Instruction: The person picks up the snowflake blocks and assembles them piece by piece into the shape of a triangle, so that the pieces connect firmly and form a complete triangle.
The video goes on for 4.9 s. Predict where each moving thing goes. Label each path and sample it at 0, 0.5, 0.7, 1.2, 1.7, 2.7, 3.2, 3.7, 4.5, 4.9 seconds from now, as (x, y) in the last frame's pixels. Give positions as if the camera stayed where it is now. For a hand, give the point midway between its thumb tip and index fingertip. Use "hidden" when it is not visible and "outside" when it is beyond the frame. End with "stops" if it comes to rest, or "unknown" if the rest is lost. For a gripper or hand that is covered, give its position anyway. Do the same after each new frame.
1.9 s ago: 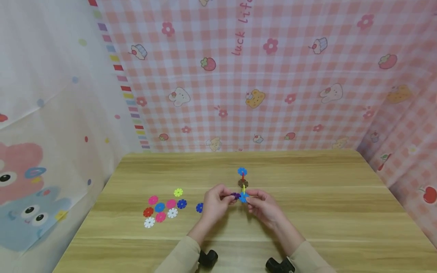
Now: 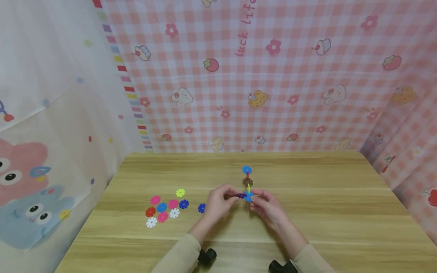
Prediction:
yellow snowflake block: (180, 193) (180, 193) (180, 193) (180, 193) (180, 193) (180, 193) (180, 193) (180, 192) (185, 183) (221, 195)
left hand: (237, 194) (236, 194) (237, 194) (241, 194) (226, 193) (182, 185) (182, 189) (182, 190) (187, 181) (221, 192)

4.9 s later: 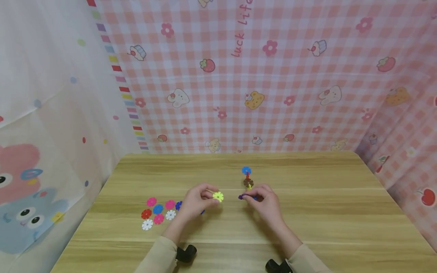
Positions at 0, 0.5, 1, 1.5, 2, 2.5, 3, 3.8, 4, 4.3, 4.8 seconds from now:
purple snowflake block: (242, 196) (243, 197) (244, 200) (245, 198) (246, 200) (249, 203) stops
yellow snowflake block: (218, 196) (235, 199) (236, 201) (237, 201) (238, 201) (241, 204) stops
left hand: (217, 193) (233, 196) (234, 199) (234, 195) (233, 195) (235, 197) (233, 196) (187, 193) (185, 196) (185, 199) (184, 202)
right hand: (242, 194) (241, 195) (241, 197) (242, 195) (241, 193) (238, 201) stops

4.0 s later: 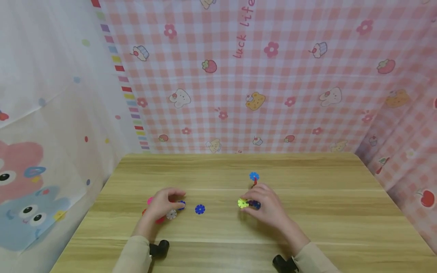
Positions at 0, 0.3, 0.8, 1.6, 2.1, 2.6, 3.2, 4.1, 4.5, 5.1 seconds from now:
dark blue snowflake block: (181, 205) (181, 204) (181, 204) (184, 199) (223, 200) (232, 200) (235, 201) stops
left hand: (186, 196) (186, 198) (185, 201) (187, 194) (221, 196) (230, 196) (233, 198) stops

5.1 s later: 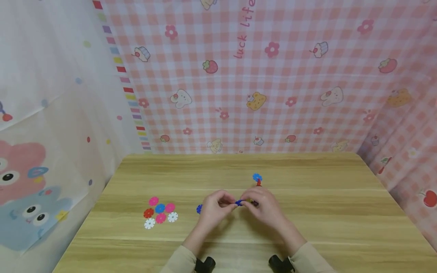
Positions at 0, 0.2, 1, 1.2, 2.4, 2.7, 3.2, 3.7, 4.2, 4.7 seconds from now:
pink snowflake block: (154, 201) (154, 201) (154, 201) (154, 201) (153, 201) (153, 200) (152, 196) (186, 193) (227, 201) (234, 201)
left hand: (234, 200) (225, 198) (165, 189) (159, 191) (157, 199) (156, 198) (155, 190) (187, 190) (224, 198) (231, 198)

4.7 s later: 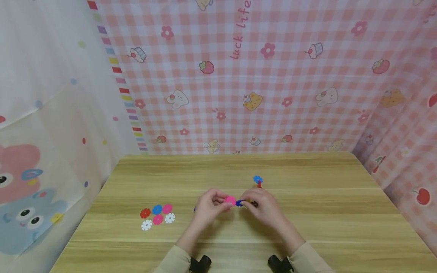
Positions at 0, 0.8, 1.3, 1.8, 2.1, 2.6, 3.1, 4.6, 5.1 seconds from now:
pink snowflake block: (231, 201) (233, 200) (234, 202) (236, 204) (236, 204) (237, 203) stops
left hand: (228, 199) (232, 197) (230, 197) (232, 198) (230, 198) (199, 193) (160, 193) (149, 209) (148, 209)

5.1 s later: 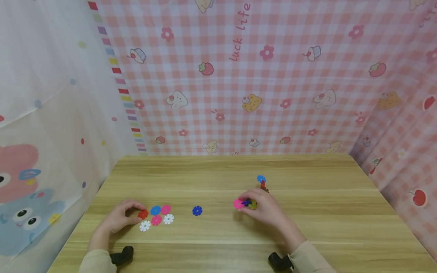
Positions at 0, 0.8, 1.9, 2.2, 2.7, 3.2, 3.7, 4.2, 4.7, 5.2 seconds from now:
multicolored snowflake block chain: (264, 187) (264, 187) (264, 188) (264, 188) (264, 187) (264, 187) (260, 186) (258, 202) stops
red snowflake block: (143, 215) (147, 200) (228, 201) (229, 201) (231, 200) (232, 200) (233, 197) (233, 200) (232, 200) (227, 202)
left hand: (147, 210) (151, 197) (225, 197) (227, 197) (229, 197) (231, 197) (231, 194) (229, 196) (227, 197) (223, 199)
right hand: (237, 201) (237, 201) (236, 201) (236, 200) (236, 200) (237, 199) (239, 196) (239, 194) (239, 198) (255, 187)

